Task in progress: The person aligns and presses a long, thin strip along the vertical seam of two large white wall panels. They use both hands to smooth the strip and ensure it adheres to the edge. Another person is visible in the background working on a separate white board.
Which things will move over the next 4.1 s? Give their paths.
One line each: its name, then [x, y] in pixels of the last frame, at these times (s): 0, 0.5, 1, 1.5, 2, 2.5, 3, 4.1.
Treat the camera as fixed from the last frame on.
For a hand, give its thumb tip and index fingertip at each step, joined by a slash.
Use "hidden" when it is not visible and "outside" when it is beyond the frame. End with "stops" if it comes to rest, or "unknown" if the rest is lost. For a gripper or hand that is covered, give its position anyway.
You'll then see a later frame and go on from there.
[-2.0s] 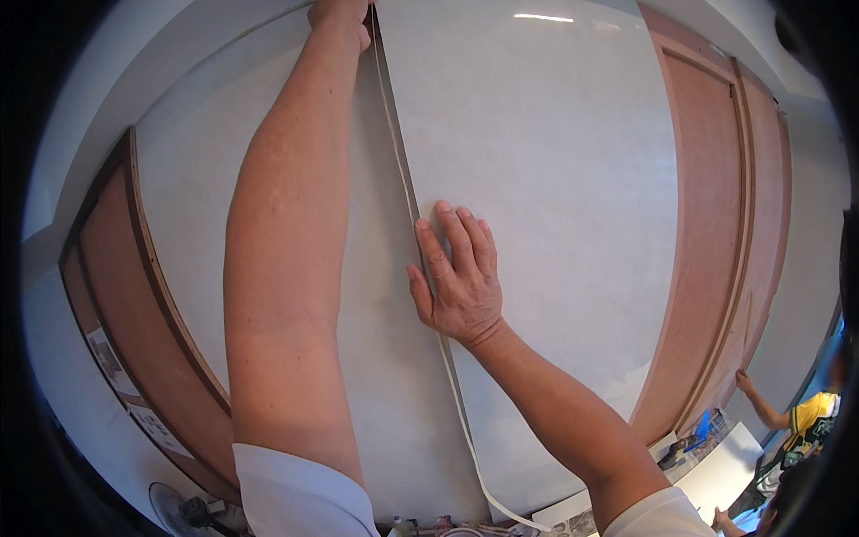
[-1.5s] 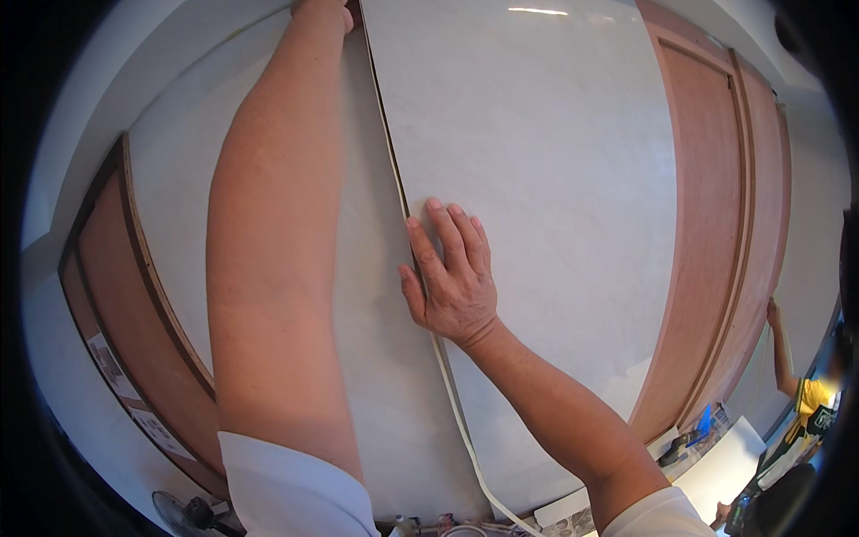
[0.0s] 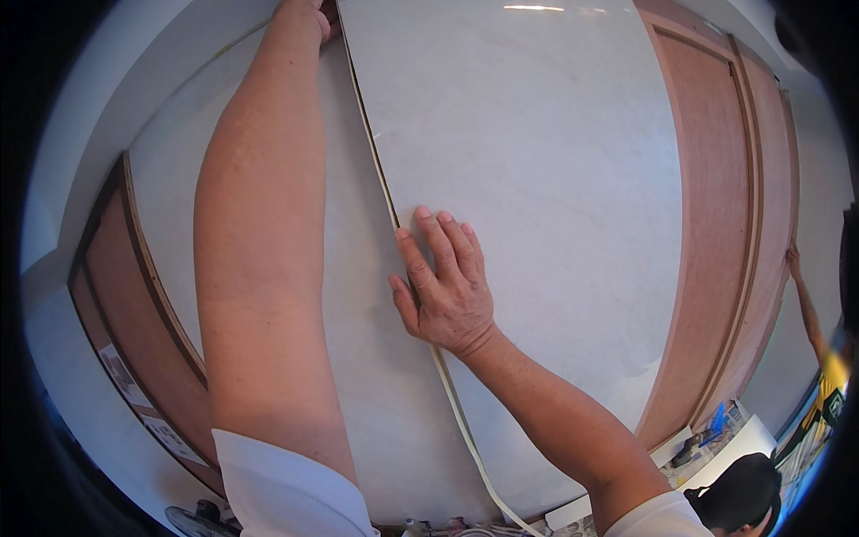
left hand: outside outside outside outside outside [349, 5]/outside [339, 4]/outside [350, 8]/outside

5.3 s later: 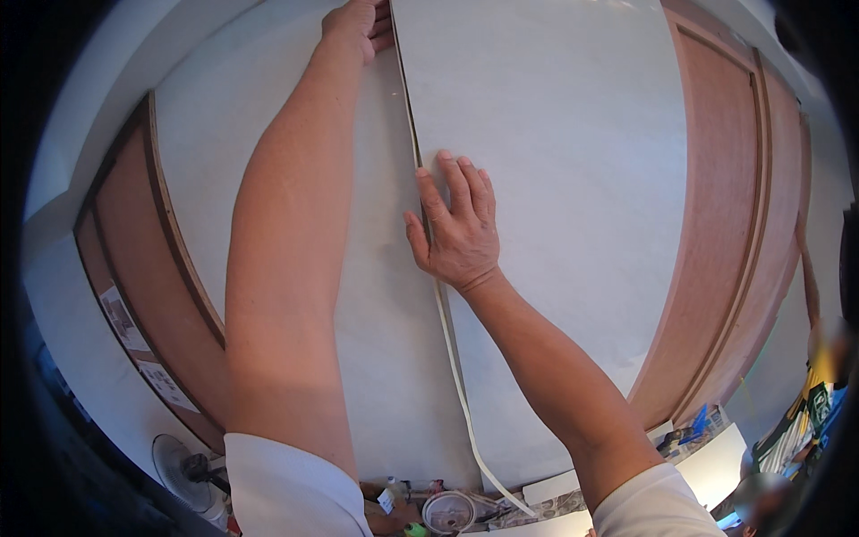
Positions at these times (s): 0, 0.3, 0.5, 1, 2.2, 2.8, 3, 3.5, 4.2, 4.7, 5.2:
left hand: outside outside outside [349, 92]/[353, 105] [422, 232]/[413, 241] [435, 251]/[420, 265] [415, 242]/[398, 265] [379, 109]/[371, 100] [391, 7]/outside stops
right hand: [413, 216]/[425, 173] [407, 217]/[418, 174] [407, 216]/[418, 172] [432, 204]/[441, 160] [476, 205]/[489, 150] [492, 199]/[502, 152] [479, 200]/[486, 155] [449, 207]/[450, 165] [434, 211]/[438, 171] stops

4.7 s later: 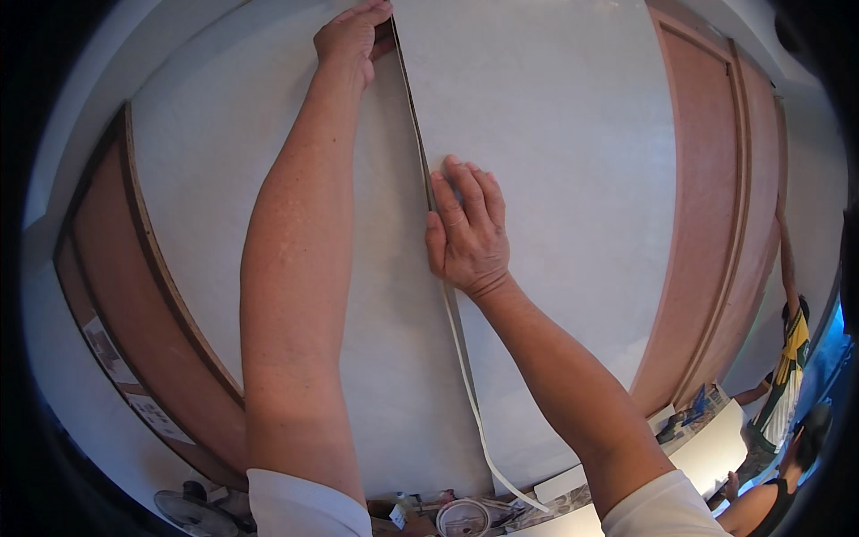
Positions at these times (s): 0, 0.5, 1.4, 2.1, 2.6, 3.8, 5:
left hand: [386, 5]/[379, 2] [383, 3]/[382, 0] outside/[372, 6] [389, 25]/[389, 30] [391, 24]/[392, 30] [388, 8]/[392, 15] [407, 56]/[407, 61]

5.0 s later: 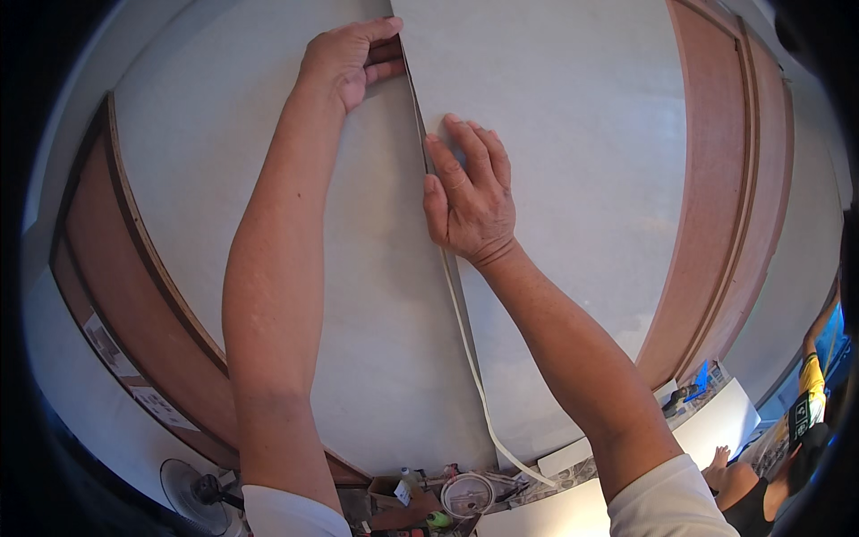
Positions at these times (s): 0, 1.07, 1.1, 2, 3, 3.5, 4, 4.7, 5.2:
left hand: [398, 15]/[398, 22] [363, 15]/[365, 14] [360, 16]/[360, 12] [396, 55]/[389, 54] [398, 47]/[395, 50] [400, 46]/[399, 53] [414, 60]/[399, 50] [383, 65]/[378, 43] [411, 79]/[394, 39]

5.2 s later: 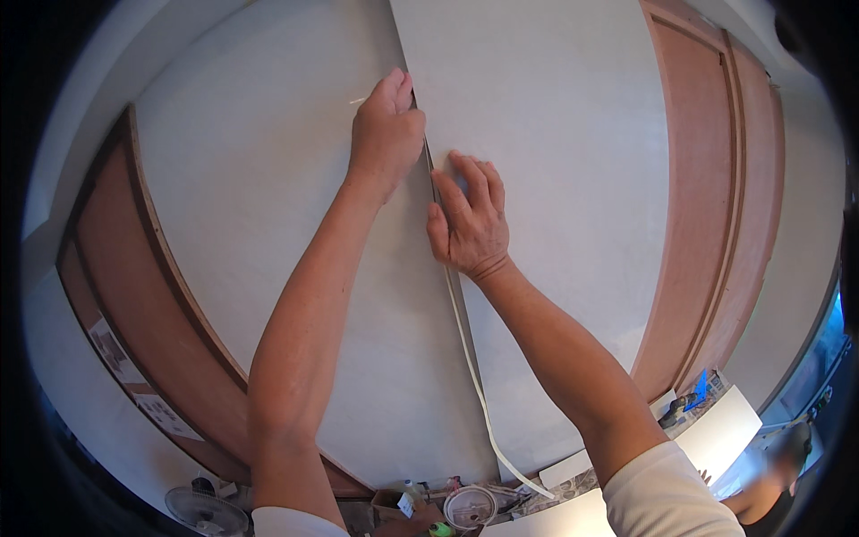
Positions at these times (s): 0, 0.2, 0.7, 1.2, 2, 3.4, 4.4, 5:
left hand: [417, 112]/[401, 73] [414, 108]/[402, 78] [393, 46]/[390, 33] outside [260, 138]/[273, 146] [282, 191]/[293, 197] [322, 172]/[321, 171] [412, 128]/[413, 127]
right hand: [437, 209]/[439, 174] [438, 205]/[441, 173] [436, 210]/[436, 176] [432, 211]/[433, 177] [468, 197]/[461, 168] [547, 176]/[529, 147] [509, 172]/[512, 149] [496, 174]/[498, 148]

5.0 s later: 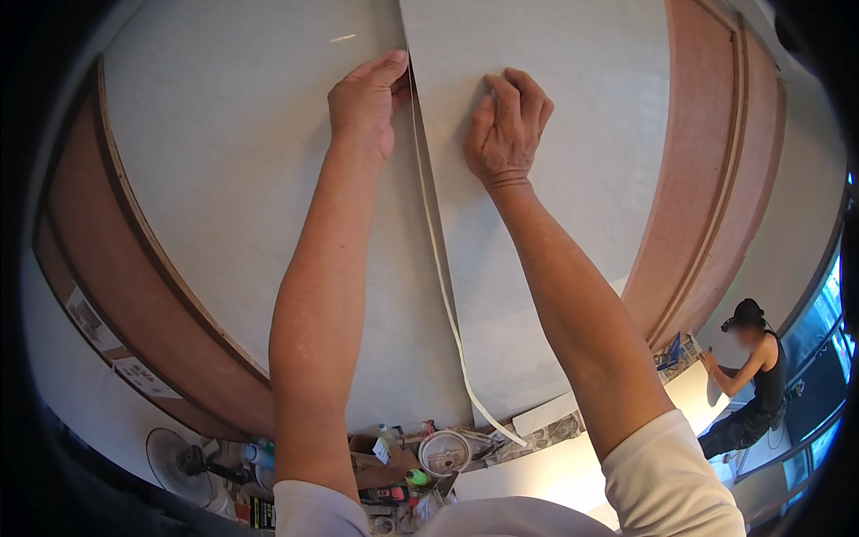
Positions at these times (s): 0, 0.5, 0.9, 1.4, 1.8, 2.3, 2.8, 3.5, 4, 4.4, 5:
long thin cream edge-banding strip: [427, 215] [427, 220] [430, 215] [433, 210] [438, 209] [435, 203] [425, 195] [434, 214] stops
left hand: [402, 53]/[402, 54] [400, 50]/[396, 50] [404, 48]/[402, 52] [407, 52]/[404, 60] [411, 43]/[409, 50] [416, 33]/[408, 41] [391, 21]/[389, 31] [414, 52]/[407, 62] [416, 79]/[411, 85] [418, 75]/[417, 82] [422, 73]/[409, 65]
right hand: [486, 103]/[489, 78] [485, 102]/[488, 73] [483, 99]/[488, 72] [482, 101]/[487, 77] [483, 104]/[489, 80] [477, 106]/[483, 81] [467, 103]/[471, 82] [476, 103]/[480, 80] stops

